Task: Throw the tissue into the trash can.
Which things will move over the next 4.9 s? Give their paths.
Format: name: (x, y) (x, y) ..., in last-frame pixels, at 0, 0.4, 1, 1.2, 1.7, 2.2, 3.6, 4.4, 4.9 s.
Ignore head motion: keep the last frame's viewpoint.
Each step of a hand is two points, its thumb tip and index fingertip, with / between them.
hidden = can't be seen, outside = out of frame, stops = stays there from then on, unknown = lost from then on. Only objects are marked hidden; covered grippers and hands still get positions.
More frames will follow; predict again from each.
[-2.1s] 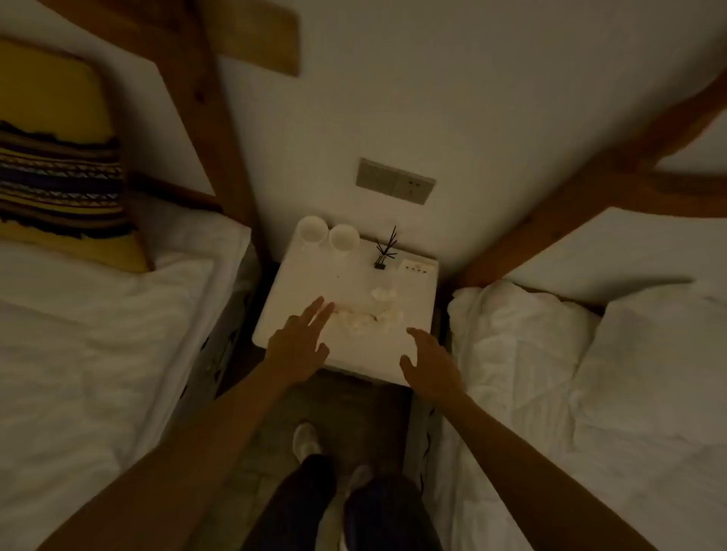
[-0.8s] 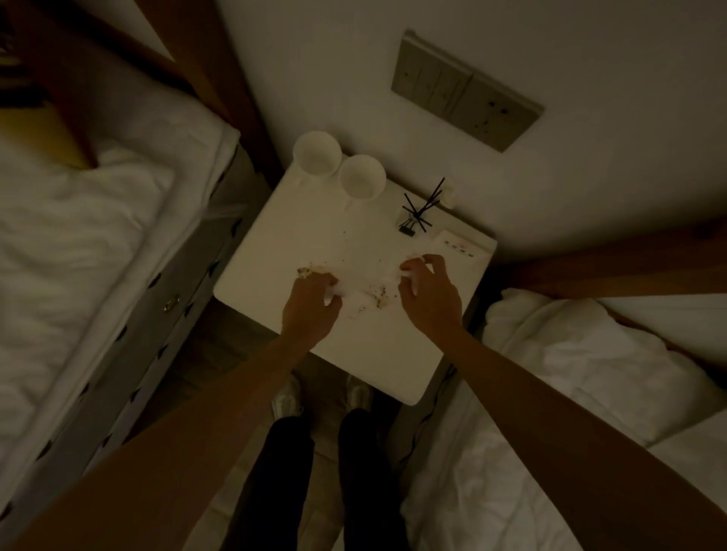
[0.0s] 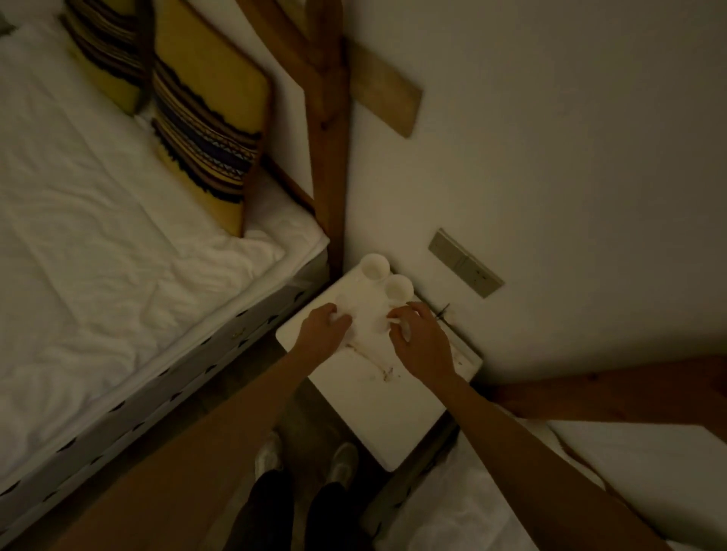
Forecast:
crumpled white tissue: (344, 318) (256, 311) outside outside outside hidden hidden hidden hidden
crumpled white tissue: (395, 326) (295, 301) outside outside outside hidden hidden hidden hidden
left hand: (347, 314)/(340, 324) (254, 299)/(255, 308) outside outside outside unknown
right hand: (393, 325)/(391, 316) (298, 304)/(294, 296) outside outside outside unknown

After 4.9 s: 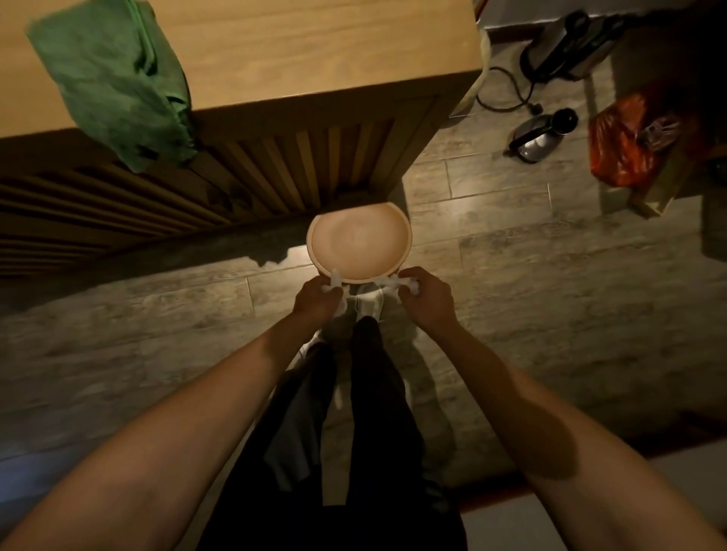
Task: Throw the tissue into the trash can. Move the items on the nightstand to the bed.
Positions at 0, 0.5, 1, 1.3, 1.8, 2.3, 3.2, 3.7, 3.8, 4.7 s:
crumpled white tissue: (337, 290) (327, 272) (343, 268) (343, 257) hidden hidden hidden hidden hidden hidden
crumpled white tissue: (398, 284) (369, 270) (368, 262) (367, 254) hidden hidden hidden hidden hidden hidden
left hand: (341, 285)/(335, 287) (331, 262)/(322, 269) (338, 257)/(334, 265) (334, 250)/(334, 257) (303, 258)/(286, 250) (227, 186)/(218, 162) unknown
right hand: (405, 290)/(402, 277) (371, 273)/(374, 264) (371, 269)/(374, 260) (367, 255)/(373, 243) (358, 254)/(361, 260) (272, 151)/(277, 163) outside unknown

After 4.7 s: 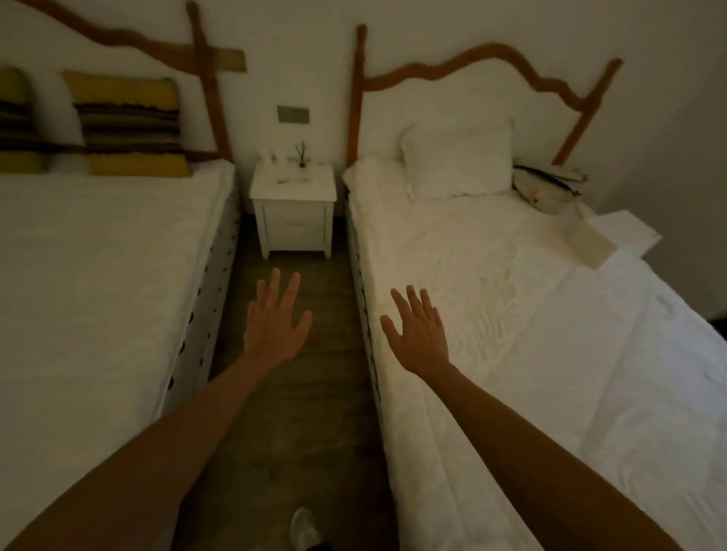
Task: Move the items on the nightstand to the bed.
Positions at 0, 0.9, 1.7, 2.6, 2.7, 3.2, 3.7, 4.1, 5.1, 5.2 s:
reed diffuser with black sticks: (302, 158) (302, 158) (302, 158) (304, 161) (304, 162) (300, 151) (272, 118) (228, 105) (175, 171) (176, 173)
small white no-smoking sign: (319, 162) (319, 162) (319, 162) (319, 167) (318, 167) (316, 154) (290, 115) (246, 99) (177, 159) (179, 162)
left hand: (308, 309)/(291, 271) (300, 161)/(288, 143) (288, 134)/(285, 133) (307, 163)/(301, 160) (307, 164)/(302, 161) (302, 152)/(299, 151) (276, 118)/(269, 118) (232, 106)/(225, 104) (182, 171)/(170, 176) (183, 173)/(172, 178)
right hand: (386, 313)/(398, 288) (346, 159)/(350, 148) (319, 135)/(323, 130) (321, 165)/(319, 160) (321, 166)/(319, 163) (318, 151)/(317, 152) (294, 113)/(290, 113) (250, 95)/(243, 97) (178, 155)/(165, 161) (179, 158)/(167, 164)

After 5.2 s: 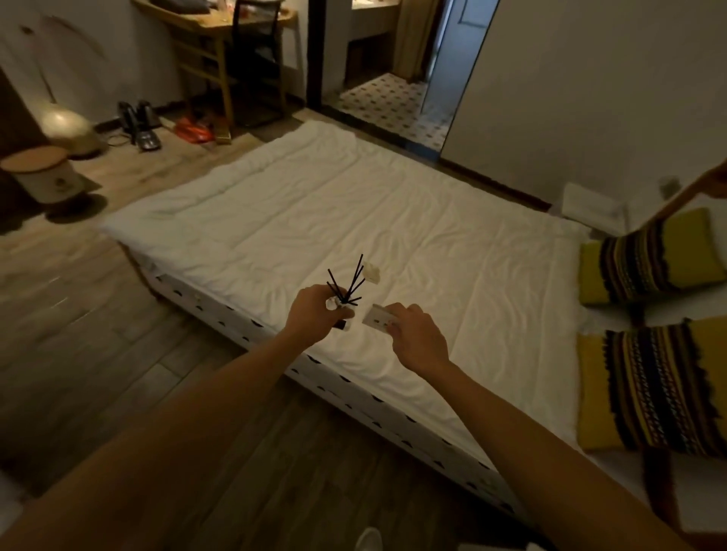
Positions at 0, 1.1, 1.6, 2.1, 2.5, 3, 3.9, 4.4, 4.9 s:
reed diffuser with black sticks: (343, 303) (406, 312) (426, 294) (399, 317) (396, 325) stops
small white no-smoking sign: (379, 318) (440, 330) (454, 316) (425, 333) (418, 341) (421, 353) stops
left hand: (349, 315)/(343, 301) (411, 326)/(405, 313) (429, 306)/(425, 296) (401, 326)/(400, 315) (398, 332)/(398, 323) (417, 320)/(403, 292) (594, 433)/(624, 403) outside outside
right hand: (394, 323)/(386, 309) (452, 337)/(446, 323) (463, 321)/(457, 312) (431, 336)/(427, 332) (427, 344)/(421, 339) (454, 338)/(464, 322) (653, 496)/(688, 502) outside outside

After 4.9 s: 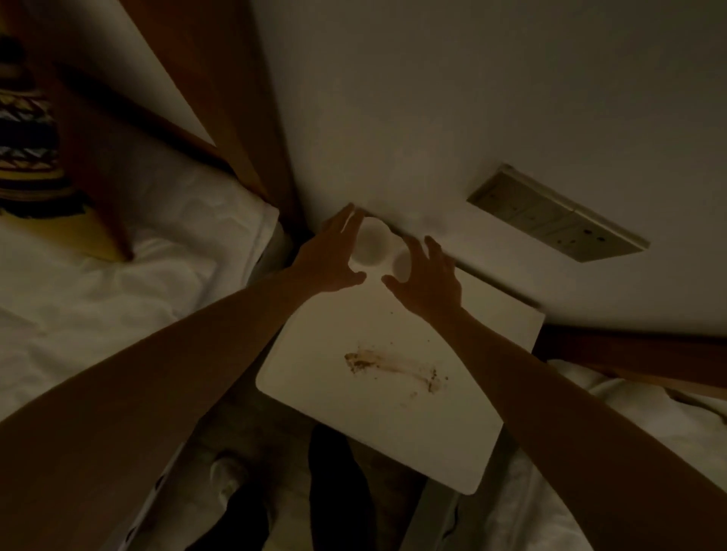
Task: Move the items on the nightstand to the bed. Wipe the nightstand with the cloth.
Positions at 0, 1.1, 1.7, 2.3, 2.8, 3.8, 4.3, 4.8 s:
white cup: (370, 242) (69, 320) outside outside outside outside hidden hidden
white cup: (406, 265) (165, 283) outside outside outside outside hidden hidden
left hand: (366, 275)/(357, 208) (106, 345)/(43, 292) outside outside outside unknown
right hand: (384, 279)/(410, 237) (161, 321)/(133, 265) outside outside outside unknown

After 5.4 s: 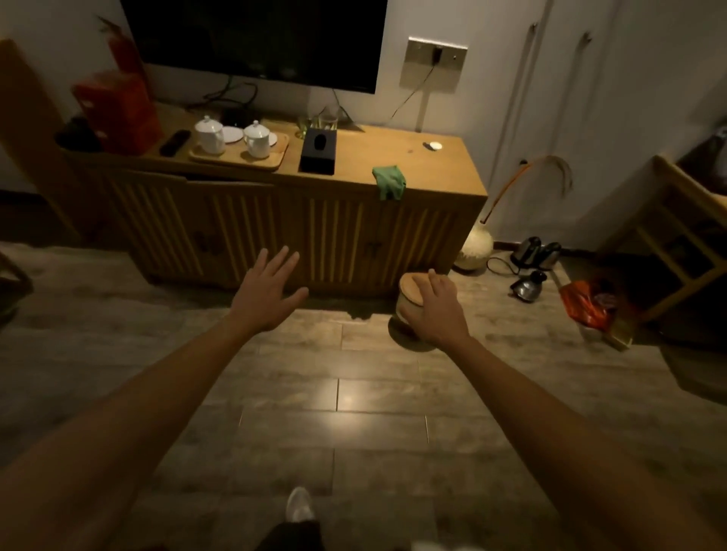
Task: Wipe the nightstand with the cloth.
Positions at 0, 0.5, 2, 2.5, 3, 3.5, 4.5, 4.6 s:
green cloth: (390, 182) (390, 182) (378, 169) (346, 141) (292, 187) (227, 284) outside outside
left hand: (305, 288)/(293, 253) (351, 192)/(343, 174) (365, 162)/(356, 164) (339, 127)/(344, 128) (272, 196)/(279, 192) (191, 319)/(213, 308) outside outside
right hand: (400, 302)/(418, 275) (397, 201)/(408, 186) (377, 150)/(376, 154) (342, 134)/(337, 135) (287, 163)/(284, 168) (205, 242)/(201, 254) outside outside

